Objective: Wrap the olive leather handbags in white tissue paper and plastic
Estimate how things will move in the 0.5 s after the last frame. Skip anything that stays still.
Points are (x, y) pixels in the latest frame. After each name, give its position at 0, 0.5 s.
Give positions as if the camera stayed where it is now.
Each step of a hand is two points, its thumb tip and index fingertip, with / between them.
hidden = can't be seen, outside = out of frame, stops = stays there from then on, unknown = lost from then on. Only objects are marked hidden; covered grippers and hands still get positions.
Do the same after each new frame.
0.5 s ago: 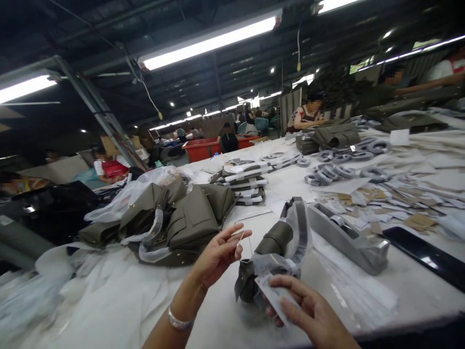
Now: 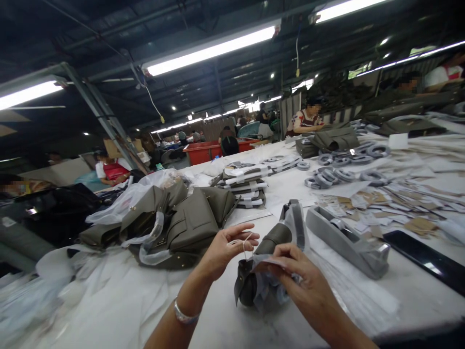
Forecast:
white hang tag with string: (269, 266) (260, 268)
left hand: (254, 246)/(253, 227) (262, 259)/(269, 230)
right hand: (270, 265)/(260, 263) (256, 259)/(257, 239)

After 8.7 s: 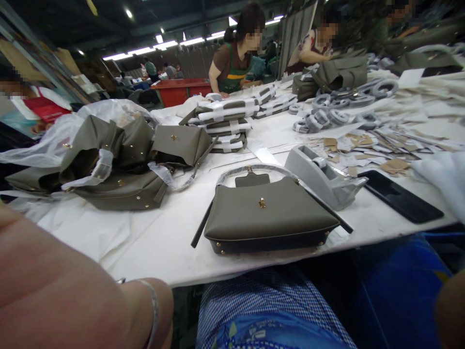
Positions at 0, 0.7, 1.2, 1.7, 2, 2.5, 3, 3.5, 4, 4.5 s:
olive leather handbag: (267, 213) (267, 213) (268, 215) (247, 220) (251, 224) (256, 227) (251, 203) (268, 219) (256, 221) (251, 225)

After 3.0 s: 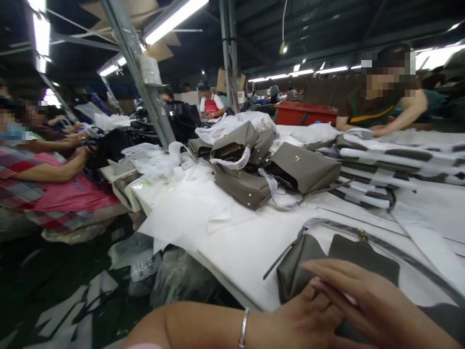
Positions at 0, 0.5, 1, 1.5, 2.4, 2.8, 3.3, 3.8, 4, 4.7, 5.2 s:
olive leather handbag: (356, 286) (385, 337) (371, 326) (364, 324) (345, 295) (346, 295) (364, 317) (384, 345) (375, 333) (352, 328) (339, 315)
white tissue paper sheet: (178, 213) (178, 213) (178, 213) (178, 213) (178, 213) (177, 209) (266, 147) outside (442, 316) outside outside
left hand: outside (292, 233)/(330, 223) (299, 214)/(322, 203) (302, 216)/(324, 206) (222, 240)/(222, 217) (184, 238)/(192, 224) (271, 199)/(295, 177) (414, 319)/outside (358, 273)/(394, 290) (323, 329)/(374, 302) (306, 308)/(365, 336)
right hand: (326, 289)/(311, 275) (338, 241)/(322, 236) (352, 277)/(326, 277) (354, 269)/(334, 286) (347, 266)/(327, 271) (342, 267)/(328, 276) outside/(461, 308) outside outside outside/(443, 347) outside

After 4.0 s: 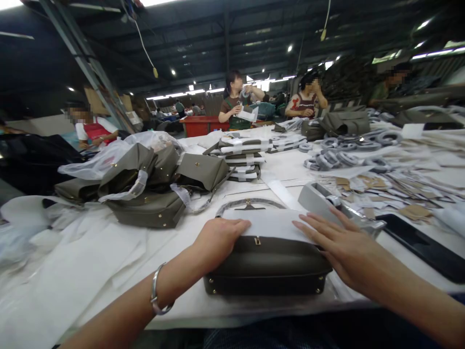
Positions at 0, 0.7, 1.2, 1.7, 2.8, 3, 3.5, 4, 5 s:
olive leather handbag: (264, 258) (251, 262) (247, 260) (245, 268) (252, 255) stops
white tissue paper sheet: (270, 225) (274, 248) (278, 258) (261, 233) (259, 251) (255, 254) (255, 253) (255, 251) (252, 258)
left hand: (233, 230)/(251, 227) (229, 286)/(243, 242) (223, 279)/(249, 267) (229, 284)/(248, 265) (243, 263)/(247, 242) (238, 266)/(242, 244) (239, 266)/(245, 247) (240, 269)/(245, 248) (233, 273)/(248, 255)
right hand: (330, 244)/(293, 226) (284, 270)/(267, 242) (295, 285)/(263, 258) (264, 256)/(241, 233) (238, 277)/(235, 248) (257, 258)/(245, 245) (264, 262)/(249, 256) (269, 266)/(248, 258) (258, 277)/(247, 247)

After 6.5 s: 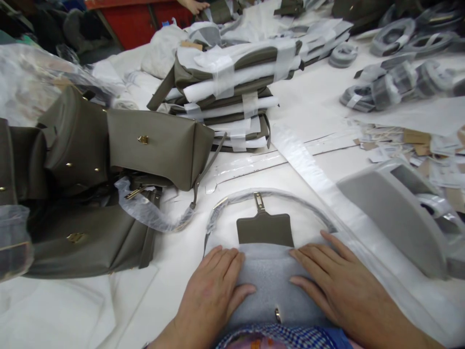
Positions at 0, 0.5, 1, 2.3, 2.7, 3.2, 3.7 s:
olive leather handbag: (270, 283) (271, 286) (272, 283) (284, 329) (278, 315) (281, 320) (279, 314)
white tissue paper sheet: (270, 283) (271, 292) (272, 289) (293, 315) (286, 315) (291, 322) (292, 319)
left hand: (256, 290)/(246, 258) (250, 289)/(243, 270) (253, 279)/(246, 258) outside/(283, 316) outside/(271, 315) outside outside
right hand: (297, 277)/(290, 257) (299, 274)/(299, 269) (289, 258)/(299, 265) (278, 304)/(254, 280) (295, 318)/(256, 317) (302, 317)/(268, 324) (293, 328)/(267, 320)

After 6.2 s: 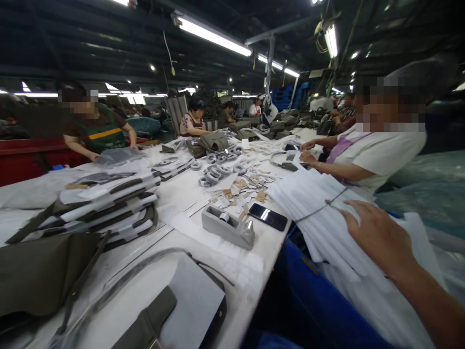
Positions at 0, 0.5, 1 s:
olive leather handbag: (166, 320) (159, 338) outside
white tissue paper sheet: (185, 310) (179, 320) (171, 332)
white foam strip: (421, 247) (360, 300) outside

